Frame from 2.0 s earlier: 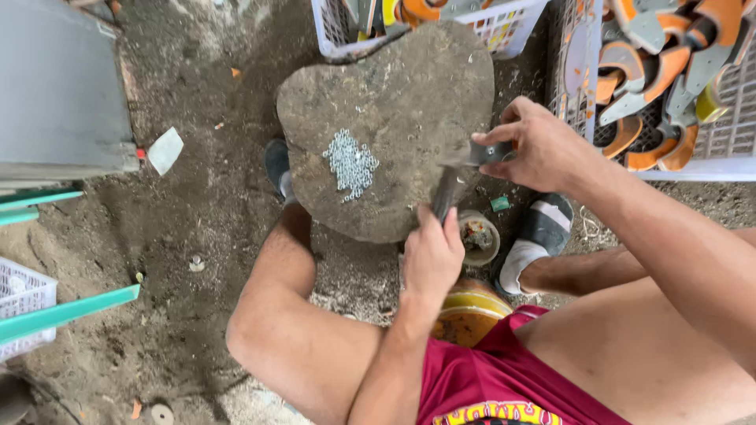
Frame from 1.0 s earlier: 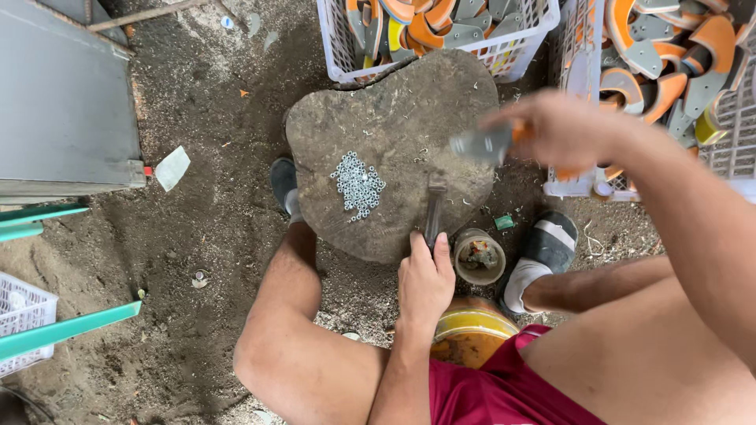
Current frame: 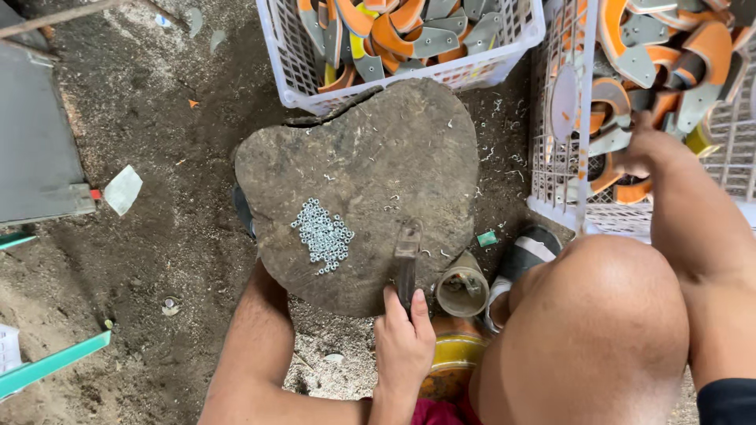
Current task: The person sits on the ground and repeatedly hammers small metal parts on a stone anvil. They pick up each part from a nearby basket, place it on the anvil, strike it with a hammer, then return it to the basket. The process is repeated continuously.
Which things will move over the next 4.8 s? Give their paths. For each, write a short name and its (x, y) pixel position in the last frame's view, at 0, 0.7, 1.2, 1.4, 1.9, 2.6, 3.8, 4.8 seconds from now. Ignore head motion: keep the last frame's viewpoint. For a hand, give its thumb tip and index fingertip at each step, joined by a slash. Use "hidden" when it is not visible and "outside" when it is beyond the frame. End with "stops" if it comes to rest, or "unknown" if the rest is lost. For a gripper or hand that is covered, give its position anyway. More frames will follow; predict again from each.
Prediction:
orange and grey curved metal part: hidden (627, 180) (508, 224) (487, 234) (469, 234) (469, 244) (459, 247) (452, 239)
left hand: (419, 290)/(407, 292) (421, 291)/(409, 290) (414, 304)/(406, 288) (412, 308)/(407, 290) (424, 300)/(408, 287) (422, 299)/(407, 285) (421, 300)/(409, 294) (427, 297)/(410, 288)
right hand: (621, 162)/(639, 110) (599, 167)/(611, 177) (504, 220)/(510, 234) (476, 228)/(489, 241) (460, 252)/(449, 230) (503, 153)/(495, 128) (384, 185)/(385, 173) (465, 242)/(451, 234)

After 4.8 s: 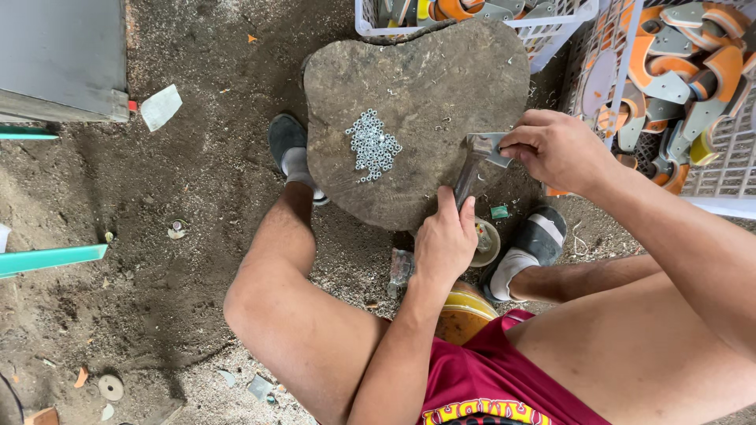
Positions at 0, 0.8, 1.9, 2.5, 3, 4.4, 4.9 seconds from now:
metal hammer: (470, 165) (495, 162) (506, 154) (450, 164) (445, 169) (451, 165) (449, 173)
orange and grey curved metal part: (506, 149) (530, 149) (539, 142) (519, 146) (527, 149) (483, 158) (492, 160)
left hand: (471, 200)/(452, 196) (485, 205)/(472, 196) (499, 217)/(485, 205) (456, 195)/(443, 195) (451, 198)/(439, 200) (449, 199)/(432, 208) (450, 202)/(434, 204)
right hand: (516, 155)/(504, 146) (526, 163)/(521, 138) (528, 158)/(524, 136) (528, 156)/(518, 132) (532, 161)/(519, 132) (395, 139)/(394, 132) (493, 157)/(486, 147)

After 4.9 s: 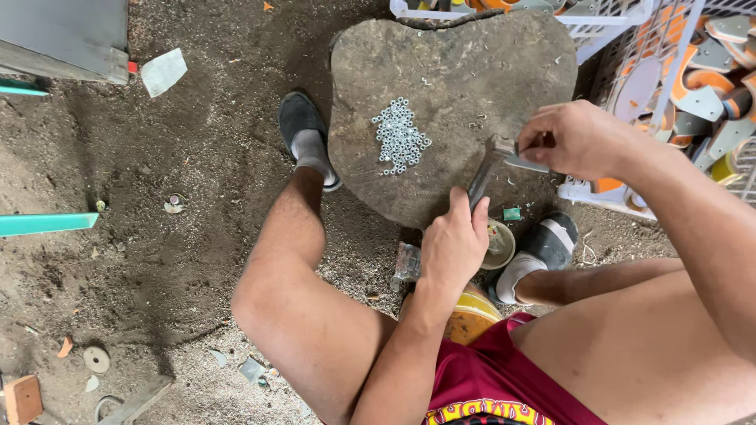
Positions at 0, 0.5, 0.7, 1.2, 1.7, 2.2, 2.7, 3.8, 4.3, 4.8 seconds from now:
metal hammer: (486, 169) (485, 169) (487, 169) (488, 166) (520, 255) (478, 246) (476, 251) (480, 177) (477, 173) (490, 169)
orange and grey curved metal part: (532, 159) (526, 160) (527, 159) (549, 153) (567, 155) (561, 159) (561, 156) (702, 0) hidden hidden
left hand: (484, 200)/(465, 200) (484, 201)/(464, 198) (484, 200)/(465, 199) (489, 199)/(470, 203) (562, 247)/(558, 225) (548, 221)/(529, 211) (534, 231)/(518, 217) (487, 199)/(470, 203) (486, 196)/(469, 201) (495, 196)/(481, 199)
right hand: (533, 157)/(525, 145) (518, 160)/(514, 148) (516, 160)/(514, 148) (541, 181)/(540, 136) (554, 180)/(556, 140) (553, 180)/(557, 137) (553, 177)/(556, 136) outside (598, 139)/(608, 136) (610, 137)/(603, 126)

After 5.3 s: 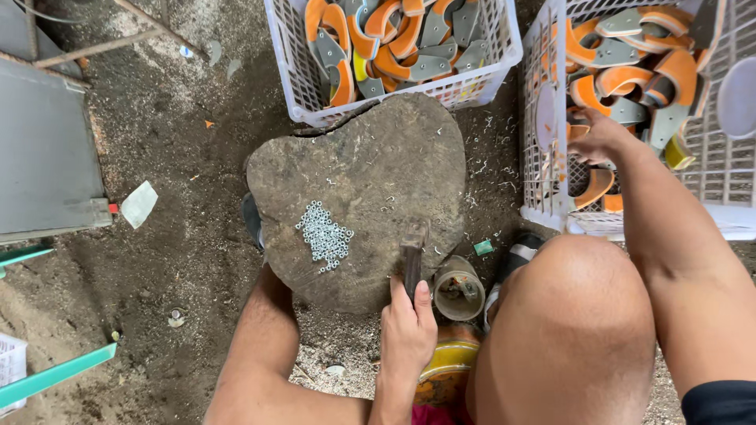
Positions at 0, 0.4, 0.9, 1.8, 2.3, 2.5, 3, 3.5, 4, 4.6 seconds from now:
metal hammer: (412, 256) (416, 253) (413, 258) (402, 271) (427, 255) (429, 253) (431, 252) (428, 262) (426, 253) (428, 248)
orange and grey curved metal part: (578, 133) (607, 182) (581, 138) (475, 243) (488, 222) (470, 229) (485, 237) (469, 236) (453, 236) (460, 228)
left hand: (422, 282)/(413, 283) (426, 280)/(418, 283) (422, 292)/(418, 293) (411, 301)/(408, 300) (432, 288)/(424, 289) (433, 287)/(420, 282) (435, 287)/(414, 274) (432, 287)/(420, 288) (431, 286)/(419, 289) (433, 284)/(419, 282)
right hand: (568, 152)/(578, 122) (577, 178)/(582, 181) (608, 162)/(602, 134) (499, 254)/(488, 239) (490, 235)/(497, 211) (475, 244)/(462, 227) (504, 169)/(512, 155) (357, 233)/(352, 226) (363, 215)/(357, 204) (476, 233)/(459, 226)

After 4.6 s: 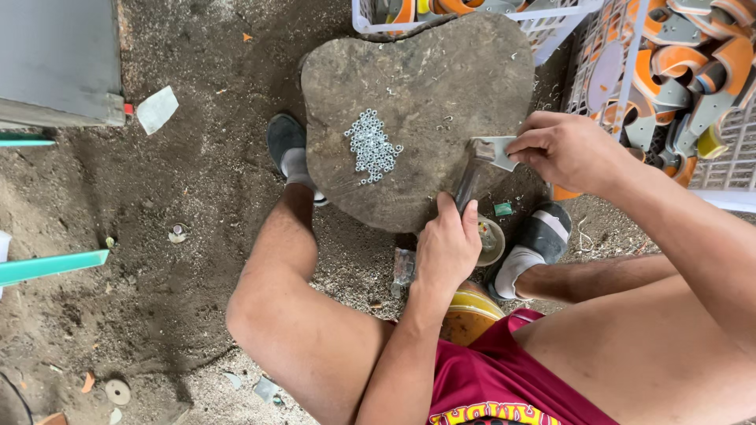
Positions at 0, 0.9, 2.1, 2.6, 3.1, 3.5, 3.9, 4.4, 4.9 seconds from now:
metal hammer: (472, 170) (472, 170) (500, 158) (475, 163) (456, 172) (460, 168) (460, 168) (456, 173) (455, 174)
orange and grey curved metal part: (510, 153) (526, 152) (527, 146) (522, 149) (527, 151) (494, 157) stops
left hand: (473, 204)/(455, 205) (474, 202)/(457, 203) (494, 210)/(477, 209) (475, 202)/(458, 201) (459, 201)/(443, 205) (463, 200)/(445, 213) stops
right hand: (524, 162)/(508, 153) (530, 164)/(536, 146) (527, 160)/(528, 144) (527, 163)/(529, 146) (509, 127)/(518, 108) (407, 146)/(398, 139) (410, 145)/(407, 138) (489, 159)/(486, 147) (488, 160)/(480, 150)

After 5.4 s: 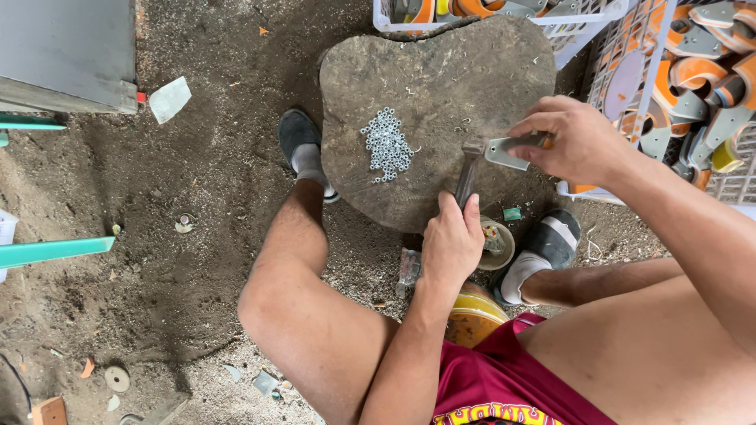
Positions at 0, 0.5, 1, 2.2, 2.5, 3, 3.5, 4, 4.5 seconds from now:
metal hammer: (469, 168) (504, 162) (477, 152) (465, 173) (466, 167) (471, 171) (481, 173) (481, 174) (480, 185)
orange and grey curved metal part: (517, 151) (534, 151) (530, 150) (699, 7) hidden hidden hidden hidden hidden
orange and grey curved metal part: hidden hidden hidden hidden hidden (727, 140) (556, 157) (546, 162) hidden
left hand: (474, 197)/(458, 205) (500, 229)/(480, 219) (484, 217)/(465, 189) (474, 196)/(460, 203) (473, 195)/(458, 200) (479, 197)/(462, 200) (485, 201)/(469, 207) (481, 205)/(461, 207) (481, 205)/(462, 212)
right hand: (512, 156)/(510, 135) (521, 172)/(524, 136) (524, 171)/(522, 133) (707, 18)/(718, 31) (688, 79)/(692, 78) (687, 124)/(706, 116) (558, 163)/(563, 133) (527, 143)/(525, 119) (400, 141)/(393, 136)

